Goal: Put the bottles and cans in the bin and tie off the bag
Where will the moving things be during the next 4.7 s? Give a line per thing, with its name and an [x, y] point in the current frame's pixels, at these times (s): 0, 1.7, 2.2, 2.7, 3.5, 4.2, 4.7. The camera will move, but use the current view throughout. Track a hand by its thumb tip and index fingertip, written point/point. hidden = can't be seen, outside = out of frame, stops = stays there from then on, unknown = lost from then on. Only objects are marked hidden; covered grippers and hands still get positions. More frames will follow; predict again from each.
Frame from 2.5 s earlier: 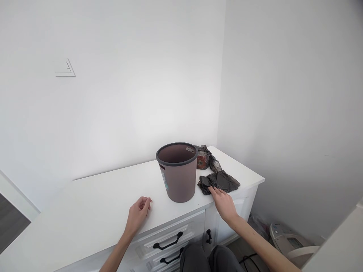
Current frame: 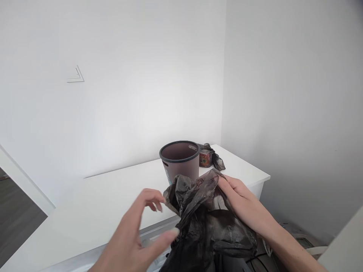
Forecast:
black bin liner: [207, 223] hidden hidden [167, 149] [175, 168] [172, 164] [178, 160]

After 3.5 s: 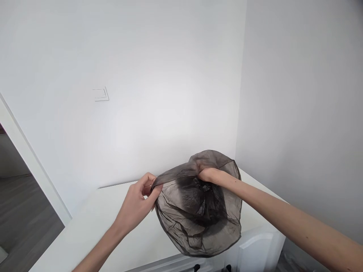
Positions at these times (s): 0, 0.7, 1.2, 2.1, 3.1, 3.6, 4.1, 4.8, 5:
mauve plastic bin: [199, 208] [199, 208] [199, 208] [199, 208] [195, 197] [238, 193] [253, 189] stops
black bin liner: [199, 202] [195, 195] [198, 186] [197, 196] [195, 198] [238, 194] [253, 189] stops
left hand: [162, 184]/[155, 193] [191, 184]/[191, 169] [182, 177]/[180, 166] [168, 241]/[170, 215] [156, 223]/[158, 219] [156, 222]/[158, 218] [158, 224]/[159, 218] [165, 212]/[163, 203] [165, 212]/[163, 202]
right hand: [193, 176]/[194, 177] [198, 168]/[197, 163] [216, 166]/[210, 174] [228, 211]/[221, 211] [196, 200]/[203, 196] [238, 190]/[251, 196] [226, 196]/[218, 191] [205, 211]/[205, 201] unknown

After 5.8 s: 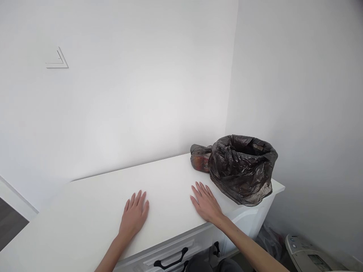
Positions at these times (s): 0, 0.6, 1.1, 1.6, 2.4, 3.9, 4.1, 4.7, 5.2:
small translucent black trash bag: [200, 158] [200, 158] [197, 155] [197, 158] [181, 179] [184, 182] [185, 180] [190, 184] [187, 188]
left hand: [147, 203]/[145, 193] [147, 204]/[145, 193] [145, 205]/[145, 194] [143, 205]/[145, 194] [143, 205]/[144, 195] [165, 170]/[164, 170] [175, 177]/[172, 167] [174, 182]/[187, 183] [170, 183]/[181, 184]

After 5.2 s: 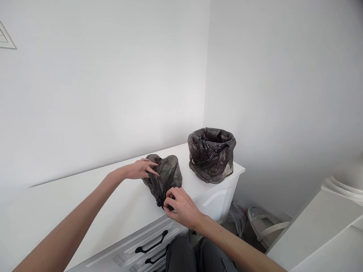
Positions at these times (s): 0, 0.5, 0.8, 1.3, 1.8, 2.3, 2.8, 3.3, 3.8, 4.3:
small translucent black trash bag: [163, 178] [163, 175] [163, 174] [161, 180] [159, 186] [156, 191] [160, 182] [166, 181] [164, 188] [164, 182]
left hand: [148, 176]/[159, 176] [151, 155]/[152, 151] [147, 155]/[145, 152] [135, 152]/[132, 152] [157, 207]/[162, 206] [152, 216]/[152, 219] [153, 212]/[160, 207] [150, 173]/[161, 162] [157, 188]/[161, 187] [162, 191]/[167, 182]
right hand: [169, 205]/[168, 208] [169, 210]/[169, 210] [168, 205]/[162, 199] [189, 212]/[180, 215] [177, 189]/[176, 190] [174, 199]/[173, 197] [186, 175]/[186, 178] [194, 185]/[196, 187] [167, 193]/[164, 183] [175, 181]/[172, 173]

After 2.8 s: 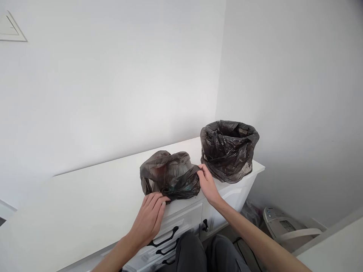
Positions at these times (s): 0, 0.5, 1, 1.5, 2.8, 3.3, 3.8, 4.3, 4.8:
small translucent black trash bag: [170, 177] [177, 175] [174, 183] [174, 176] [170, 181] [171, 181] [171, 181] [171, 176] [174, 177]
clear bottle with teal cap: hidden [172, 183] [172, 183] [171, 179] [93, 178] [85, 182] stops
clear bottle with teal cap: hidden [186, 180] [186, 180] [186, 180] [186, 180] [186, 180] [186, 180] [179, 185] [166, 176]
left hand: [162, 208]/[170, 203] [159, 168]/[171, 156] [167, 183]/[171, 183] [172, 186]/[177, 177] [90, 164]/[77, 174] [82, 165]/[72, 171] [78, 166]/[52, 165] [166, 188]/[182, 185] [162, 182]/[165, 170]
right hand: [198, 171]/[198, 174] [207, 182]/[209, 184] [178, 189]/[174, 177] [185, 176]/[182, 168] [184, 179]/[183, 171] [184, 180]/[182, 172] [188, 176]/[184, 169] stops

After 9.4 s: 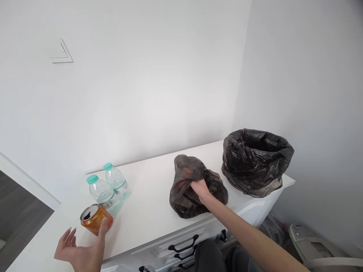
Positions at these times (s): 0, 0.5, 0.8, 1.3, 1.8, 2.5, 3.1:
small translucent black trash bag: [196, 187] [196, 187] [196, 187] [193, 187] [194, 188] [194, 188] [192, 195]
orange soda can: hidden [200, 228] [156, 218] [134, 211] [134, 204] stops
left hand: [111, 219]/[68, 226] [185, 237]/[172, 206] [162, 217]/[149, 208] [145, 210]/[125, 203] [155, 213]/[143, 202] [144, 207]/[141, 201] [169, 206]/[161, 193]

